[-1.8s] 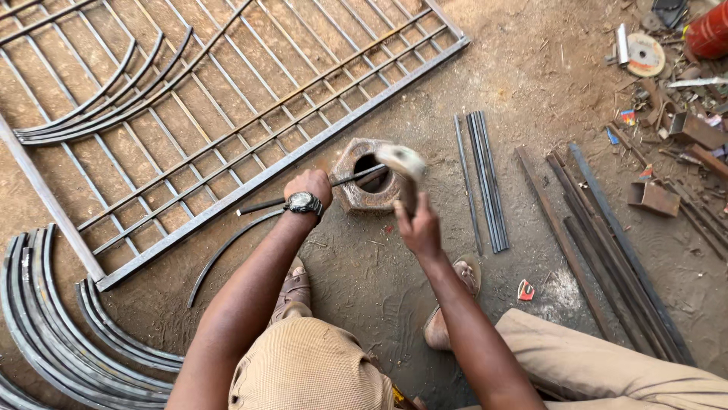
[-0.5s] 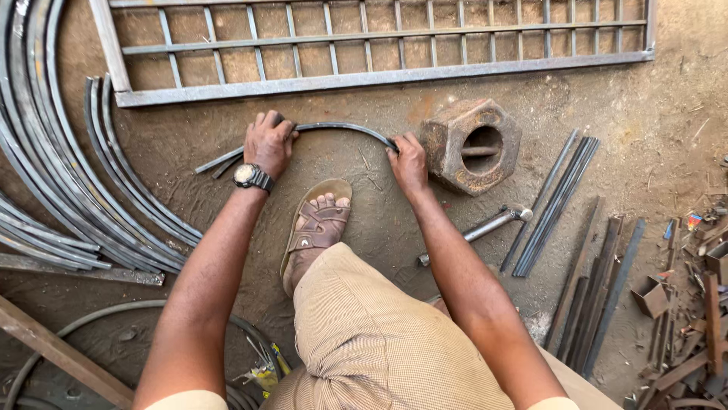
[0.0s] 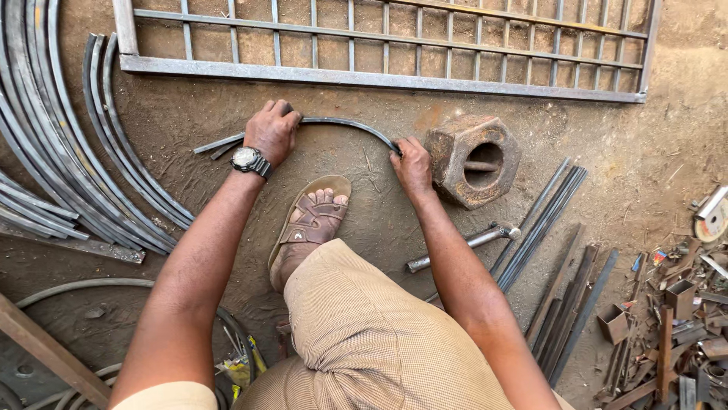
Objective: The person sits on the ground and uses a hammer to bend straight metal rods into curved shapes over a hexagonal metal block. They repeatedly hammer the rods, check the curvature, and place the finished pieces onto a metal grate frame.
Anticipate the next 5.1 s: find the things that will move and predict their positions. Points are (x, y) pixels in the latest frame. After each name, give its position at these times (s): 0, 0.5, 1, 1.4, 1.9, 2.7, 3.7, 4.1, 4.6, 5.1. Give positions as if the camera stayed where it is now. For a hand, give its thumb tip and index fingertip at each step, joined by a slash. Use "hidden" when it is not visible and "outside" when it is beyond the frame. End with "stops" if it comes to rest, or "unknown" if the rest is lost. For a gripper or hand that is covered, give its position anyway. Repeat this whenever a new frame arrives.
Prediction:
metal-handled hammer: (466, 245) (466, 245) (466, 245) (466, 245) (466, 245) (466, 245) (465, 253) (472, 253) (611, 317) (514, 219)
curved steel rod: (298, 121) (292, 118) (284, 117) (284, 118) (282, 118) (285, 116) (496, 176) (499, 172) (493, 165) (488, 157)
left hand: (292, 121)/(295, 119) (290, 118)/(290, 115) (269, 119)/(269, 117) (269, 122)/(268, 117) (232, 140)/(222, 131) (284, 118)/(279, 112) (451, 164)/(431, 168) (461, 161)/(436, 165) (459, 155)/(434, 161) (459, 154)/(434, 150)
right hand: (391, 152)/(395, 143) (378, 144)/(383, 125) (375, 130)/(373, 119) (374, 133)/(373, 121) (376, 133)/(375, 122) (374, 133)/(372, 121) (460, 237)/(487, 252) (475, 246)/(474, 244) (580, 299)/(596, 285) (498, 222)/(496, 226)

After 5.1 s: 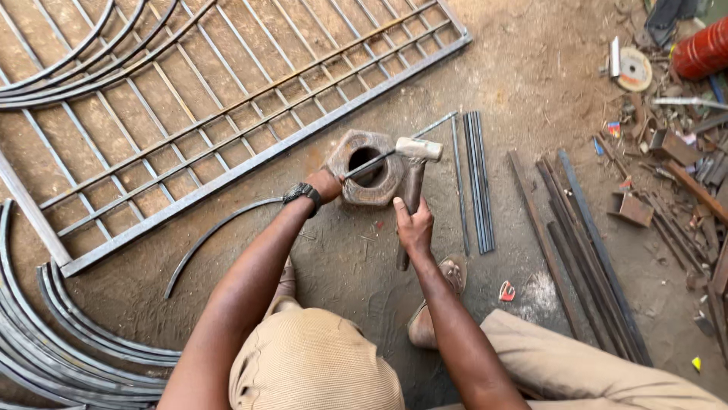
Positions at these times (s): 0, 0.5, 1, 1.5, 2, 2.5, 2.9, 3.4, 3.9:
metal-handled hammer: (412, 194) (387, 251) (376, 253) stops
curved steel rod: (370, 164) (276, 188) (205, 228) (212, 230) (206, 240) (206, 244) (200, 246) (203, 241) (197, 237)
left hand: (345, 179)/(331, 189) (237, 242)/(228, 235) (166, 276)/(159, 277) (177, 269)/(170, 266) (184, 261)/(182, 256) (186, 263)/(181, 260) (175, 274)/(168, 272) (201, 291)/(191, 288) (217, 233)/(228, 224)
right hand: (397, 205)/(404, 208) (373, 237)/(397, 216) (294, 205)/(292, 194) (301, 205)/(300, 198) (294, 207)/(289, 201) (296, 212)/(292, 203) (282, 211)/(275, 201) (276, 207)/(269, 199) (291, 243)/(289, 238)

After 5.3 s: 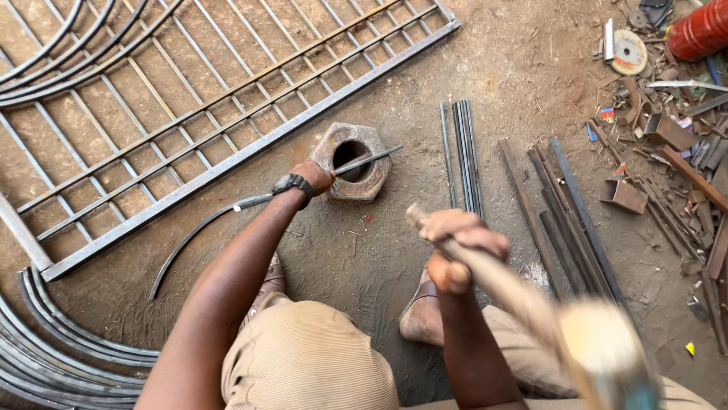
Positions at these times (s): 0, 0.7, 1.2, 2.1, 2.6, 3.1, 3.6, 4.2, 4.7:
metal-handled hammer: (523, 298) (543, 328) (456, 194) (513, 324) (449, 185) (386, 185) (441, 222) (408, 221) (383, 215)
curved steel rod: (324, 177) (321, 179) (317, 177) (307, 175) (301, 177) (300, 174) (298, 176) (299, 167) (157, 239)
left hand: (334, 172)/(315, 181) (329, 175)/(313, 178) (325, 173)/(314, 178) (315, 172)/(303, 171) (311, 174)/(299, 173) (301, 177)/(298, 185) (301, 179)/(299, 188) (291, 177)/(293, 188) (165, 236)/(172, 224)
right hand: (445, 263)/(442, 238) (452, 270)/(454, 238) (427, 219)/(420, 217) (452, 271)/(456, 241) (426, 212)/(416, 216) (386, 210)/(392, 219) (412, 228)/(411, 216) (384, 236)/(399, 233) (268, 235)/(260, 212)

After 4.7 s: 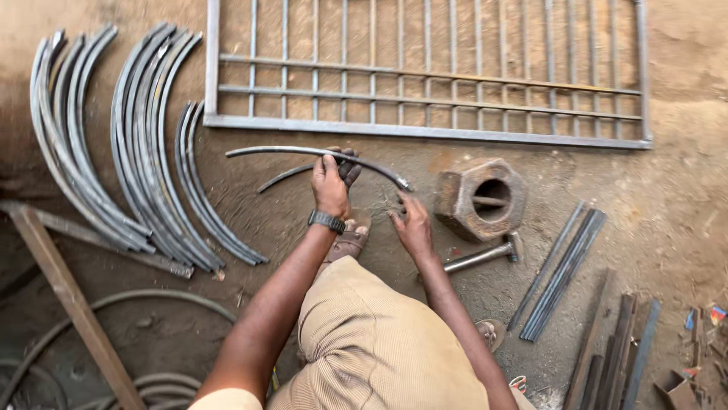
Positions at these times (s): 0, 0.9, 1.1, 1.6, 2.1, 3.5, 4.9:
curved steel rod: (321, 153) (316, 163) (315, 165) (317, 169) (321, 169) stops
left hand: (328, 155)/(338, 150) (258, 193)/(251, 183) (256, 196)/(253, 188) (258, 205)/(252, 198) (275, 187)/(273, 177) (266, 192)/(263, 189) (301, 174)/(305, 168)
right hand: (391, 211)/(400, 189) (406, 189)/(409, 184) (405, 189)/(408, 183) (409, 193)/(411, 184) (403, 193)/(403, 181) (400, 191)/(401, 180) (396, 192)/(397, 181)

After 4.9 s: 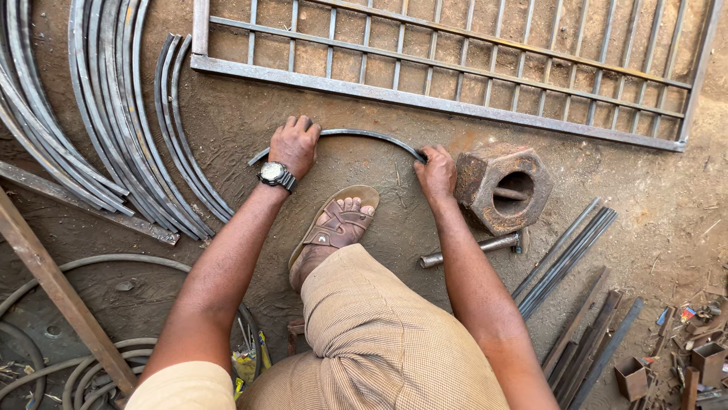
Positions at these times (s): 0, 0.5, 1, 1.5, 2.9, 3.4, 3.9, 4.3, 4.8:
metal-handled hammer: (478, 247) (478, 247) (478, 247) (478, 247) (492, 246) (498, 248) (665, 281) (519, 214) (558, 242)
curved steel rod: (337, 132) (335, 130) (331, 129) (333, 127) (591, 209) (568, 169) (564, 164) (565, 162) outside
left hand: (311, 135)/(315, 128) (308, 133)/(309, 127) (258, 154)/(253, 147) (255, 152)/(248, 149) (599, 212)/(555, 206) (572, 173)/(546, 169) (566, 166)/(542, 167) (565, 170)/(542, 169) outside
right hand: (415, 165)/(418, 152) (416, 164)/(418, 151) (417, 163)/(419, 149) (419, 162)/(420, 150) (497, 241)/(495, 251) (518, 239)/(511, 234) (672, 276)/(686, 286) (536, 227)/(552, 206) (588, 257)/(623, 244)

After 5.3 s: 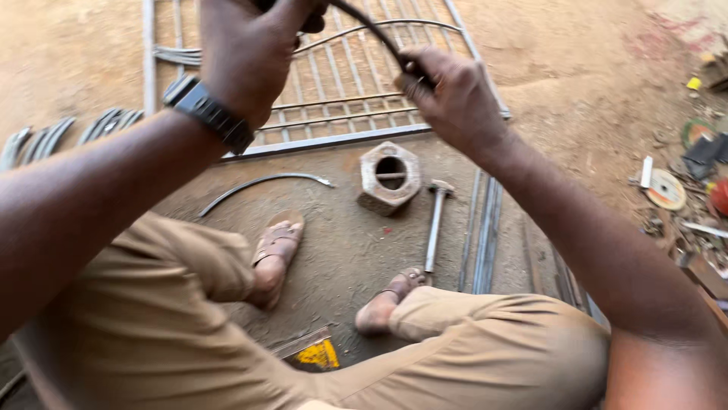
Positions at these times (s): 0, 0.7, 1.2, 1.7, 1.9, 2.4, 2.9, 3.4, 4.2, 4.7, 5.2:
curved steel rod: (339, 3) (284, 186) (289, 196) (291, 197) (291, 197) (293, 200) (295, 201) (292, 197) (287, 198) (267, 193) (196, 240)
left hand: outside (236, 219)/(232, 211) (245, 227)/(242, 221) (243, 226)/(240, 222) (244, 226)/(241, 221) (252, 228)/(248, 220) (253, 225)/(252, 222) (243, 231)/(240, 227) (245, 231)/(239, 225) (233, 239)/(228, 236) (253, 269)/(244, 279)
right hand: (399, 79)/(402, 63) (354, 184)/(352, 181) (358, 195)/(358, 190) (362, 202)/(361, 194) (362, 202)/(359, 194) (360, 205)/(358, 195) (359, 204)/(356, 195) (362, 199)/(359, 191) (362, 200)/(360, 193) (329, 172)/(327, 165) (266, 217)/(241, 194)

